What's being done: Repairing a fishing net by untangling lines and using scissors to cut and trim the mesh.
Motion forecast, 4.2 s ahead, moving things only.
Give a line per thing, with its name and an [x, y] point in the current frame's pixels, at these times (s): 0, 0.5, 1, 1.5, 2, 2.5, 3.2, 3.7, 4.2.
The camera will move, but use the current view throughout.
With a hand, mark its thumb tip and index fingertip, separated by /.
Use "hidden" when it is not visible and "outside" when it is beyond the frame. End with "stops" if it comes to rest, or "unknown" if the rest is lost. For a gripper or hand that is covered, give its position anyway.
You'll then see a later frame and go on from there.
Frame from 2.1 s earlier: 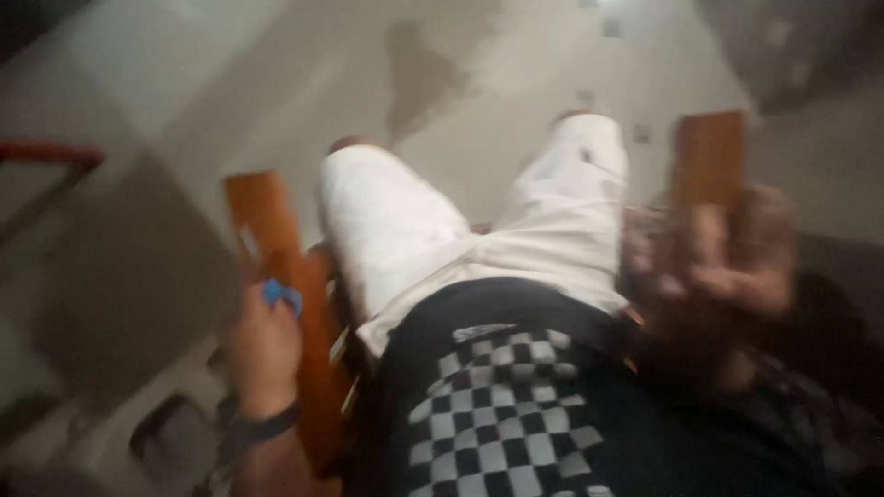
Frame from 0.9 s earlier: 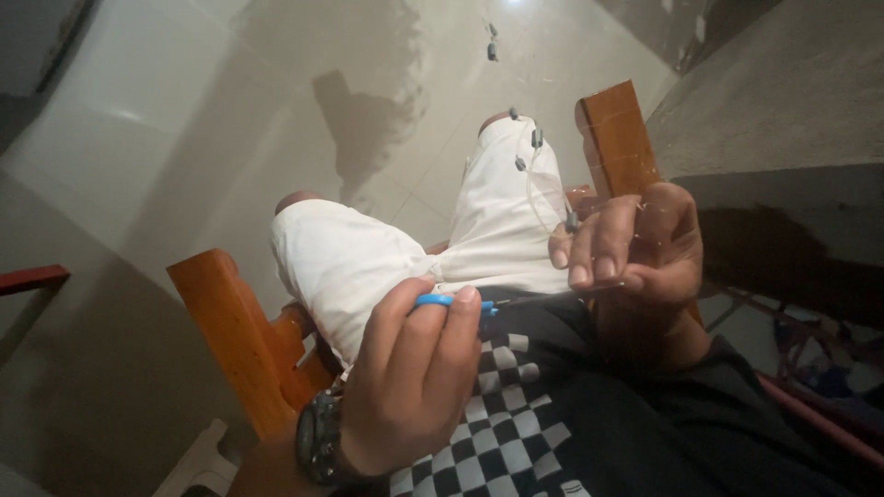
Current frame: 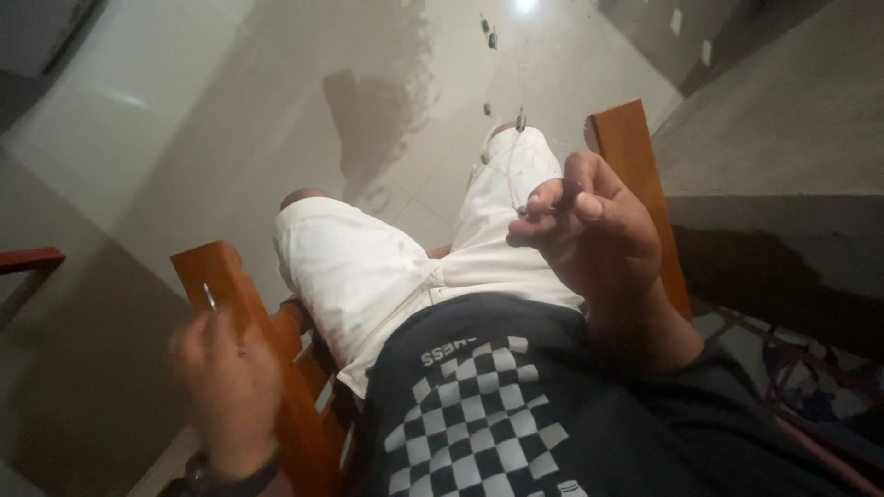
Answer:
blue-handled scissors: [214, 306] [219, 355] stops
fishing net with weighted line: [517, 131] [485, 150] [303, 170] [305, 160] [307, 152] [319, 151] [321, 153] [314, 148] [480, 122]
left hand: [251, 338]/[231, 309] [427, 159]/[435, 158] [327, 236]/[324, 222] [328, 226]/[325, 210] [331, 219]/[326, 199] [345, 221]/[337, 194] [346, 222]/[341, 199] [334, 221]/[334, 195] outside
right hand: [579, 202]/[583, 212] [559, 159]/[581, 168] [419, 199]/[436, 208] [429, 201]/[439, 207] [434, 210]/[448, 217] [428, 241]/[433, 224] [443, 218]/[438, 205] [430, 251]/[403, 211] [468, 203]/[473, 174]

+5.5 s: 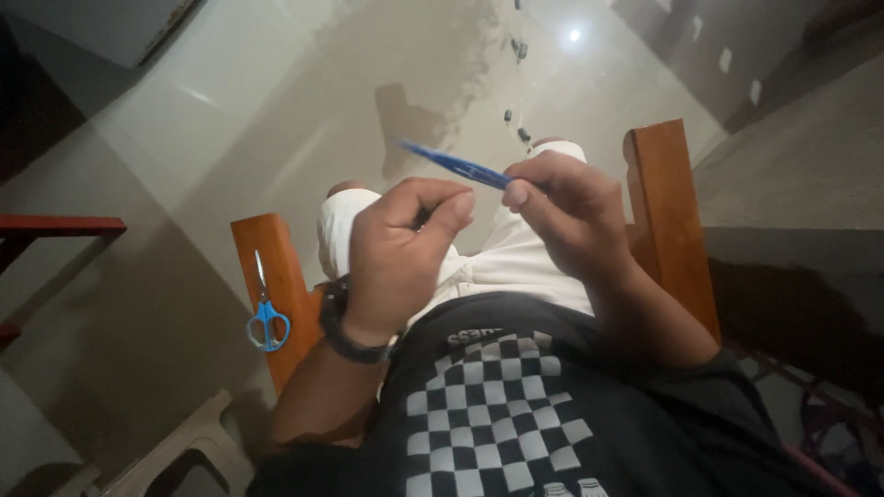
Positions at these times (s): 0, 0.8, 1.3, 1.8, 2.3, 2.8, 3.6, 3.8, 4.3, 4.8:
fishing net with weighted line: [522, 133] [532, 133] [558, 134] [547, 139] [540, 137] [537, 135] [543, 126] [526, 119] [517, 123] [534, 64]
blue netting needle: [470, 170] [485, 162] [503, 162] [493, 173] [489, 181] [490, 185] [487, 154] [553, 109] [535, 106] [512, 133]
left hand: [467, 193]/[466, 190] [321, 204]/[339, 200] [349, 227]/[319, 166] [473, 196]/[462, 182] [429, 186]/[426, 175] [428, 184]/[423, 173] [439, 222]/[451, 213] [452, 255]/[465, 248] [330, 214]/[330, 207] [277, 166]/[270, 152]
right hand: [506, 181]/[491, 173] [529, 170]/[515, 173] [555, 174]/[539, 172] [540, 201]/[535, 187] [546, 201]/[534, 205] [550, 208]/[530, 205] [531, 182]/[522, 189] [559, 151]/[543, 148] [567, 156]/[544, 150] [562, 178]/[539, 196]

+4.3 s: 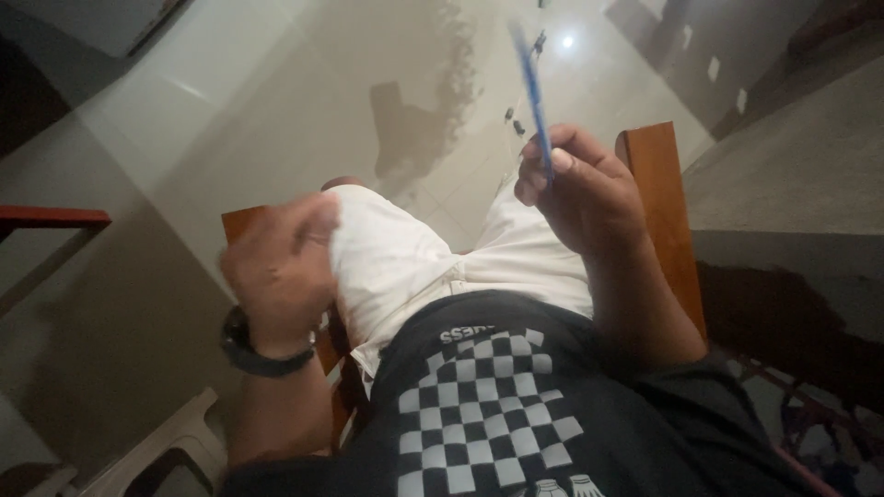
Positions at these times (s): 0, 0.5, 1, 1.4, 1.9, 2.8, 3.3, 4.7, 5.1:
fishing net with weighted line: [518, 124] [538, 65] [524, 69] [505, 74] [523, 119] [510, 92] [493, 109] [559, 106] [507, 124]
blue netting needle: [536, 108] [514, 133] [504, 153] [482, 172] [495, 185] [475, 191] [468, 182] [590, 137] [519, 181]
left hand: [329, 209]/[328, 203] [275, 160]/[268, 145] [73, 225]/[146, 191] [492, 211]/[466, 117] [491, 198]/[480, 205] [435, 185]/[442, 183] [426, 204]/[430, 196] [198, 174]/[178, 149] [440, 209]/[426, 161]
right hand: [566, 158]/[544, 151] [562, 178]/[539, 196] [557, 194]/[529, 207] [541, 206]/[509, 219] [497, 230]/[502, 237] [524, 217]/[493, 240] [499, 212]/[476, 218] [606, 156]/[589, 172] [547, 197]/[516, 212]

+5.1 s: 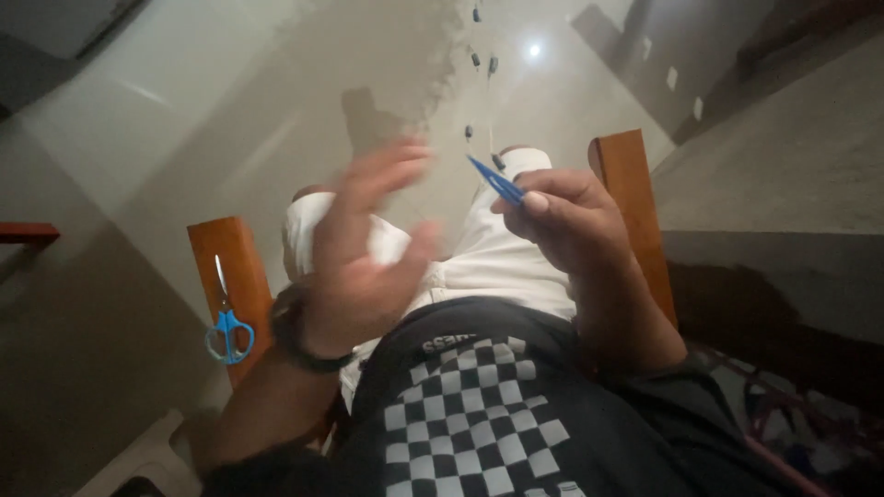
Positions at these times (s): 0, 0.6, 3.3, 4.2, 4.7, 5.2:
fishing net with weighted line: [492, 131] [501, 153] [508, 182] [522, 188] [539, 179] [543, 171]
blue netting needle: [504, 188] [467, 187] [381, 344] [437, 280] [430, 254] [390, 248]
left hand: [427, 218]/[413, 169] [494, 202]/[484, 185] [409, 320]/[399, 271] [494, 276]/[476, 224] [480, 250]/[480, 241] [446, 241]/[444, 235]
right hand: [532, 203]/[502, 219] [488, 214]/[473, 202] [478, 265]/[473, 258] [517, 240]/[498, 259] [515, 231]/[500, 233] [537, 217]/[518, 221]

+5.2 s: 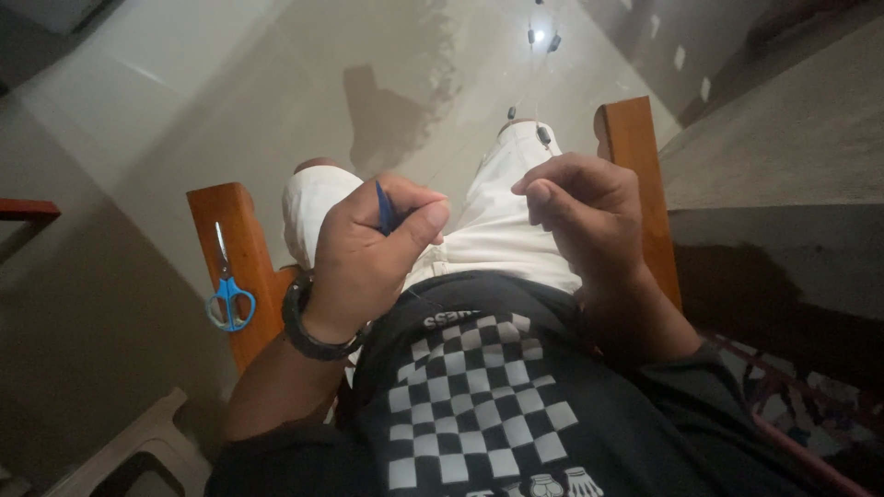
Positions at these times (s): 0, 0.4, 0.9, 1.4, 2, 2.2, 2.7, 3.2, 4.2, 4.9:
fishing net with weighted line: [543, 135] [539, 137] [537, 143] [499, 122] [427, 112] [418, 120] [451, 36] [386, 113] [410, 135] [446, 151]
blue netting needle: [387, 214] [347, 228] [401, 201] [456, 162] [380, 193] [367, 208] [368, 210] [344, 213] [378, 244] [394, 247]
left hand: [443, 207]/[441, 201] [424, 204]/[416, 149] [478, 188]/[474, 190] [454, 126]/[469, 140] [424, 174]/[431, 175] [415, 185]/[421, 188] [401, 191]/[408, 194] [365, 192]/[384, 189] [369, 207]/[392, 206] [414, 219]/[433, 222]
right hand: [537, 183]/[517, 188] [522, 195]/[510, 200] [513, 195]/[501, 208] [550, 253]/[529, 261] [506, 152]/[478, 149] [496, 137]/[454, 138] [484, 127]/[472, 128] [495, 127]/[492, 126] [530, 220]/[523, 216] [598, 242]/[600, 230]

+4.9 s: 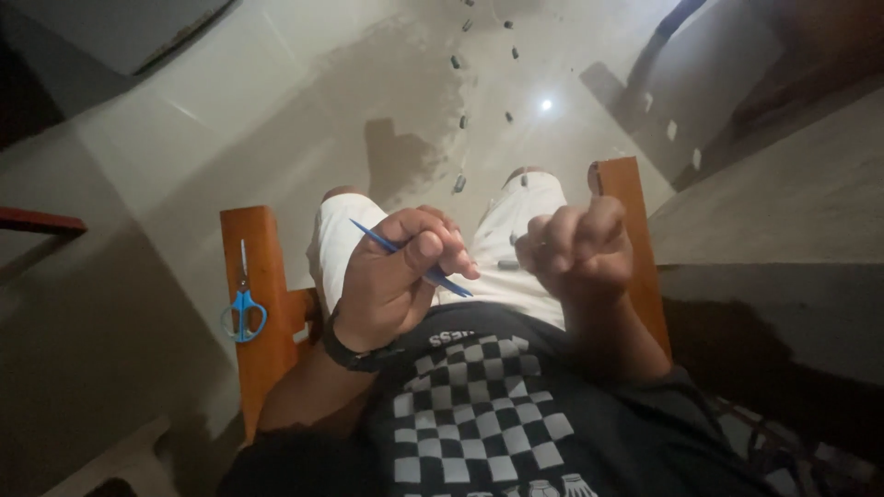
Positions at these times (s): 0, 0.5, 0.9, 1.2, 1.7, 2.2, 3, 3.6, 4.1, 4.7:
fishing net with weighted line: [461, 182] [501, 151] [539, 207] [536, 203] [540, 198] [563, 126] [561, 128] [566, 125] [565, 126] [542, 127]
blue netting needle: [410, 260] [421, 252] [455, 283] [521, 278] [540, 270] [563, 259] [543, 253] [528, 252] [517, 252] [477, 226]
left hand: [430, 237]/[446, 241] [469, 245]/[471, 241] [524, 256]/[530, 241] [563, 232]/[554, 231] [551, 230]/[551, 242] [515, 221]/[527, 239] [529, 238]/[527, 241] [559, 235]/[540, 246] [557, 241]/[552, 242] [539, 232]/[536, 236]
right hand: [589, 268]/[591, 258] [581, 245]/[584, 241] [581, 250]/[589, 224] [589, 253]/[575, 220] [583, 261]/[578, 213] [575, 261]/[572, 198] [559, 261]/[558, 201] [565, 243]/[563, 222] [556, 246]/[554, 249] [531, 253]/[531, 250]

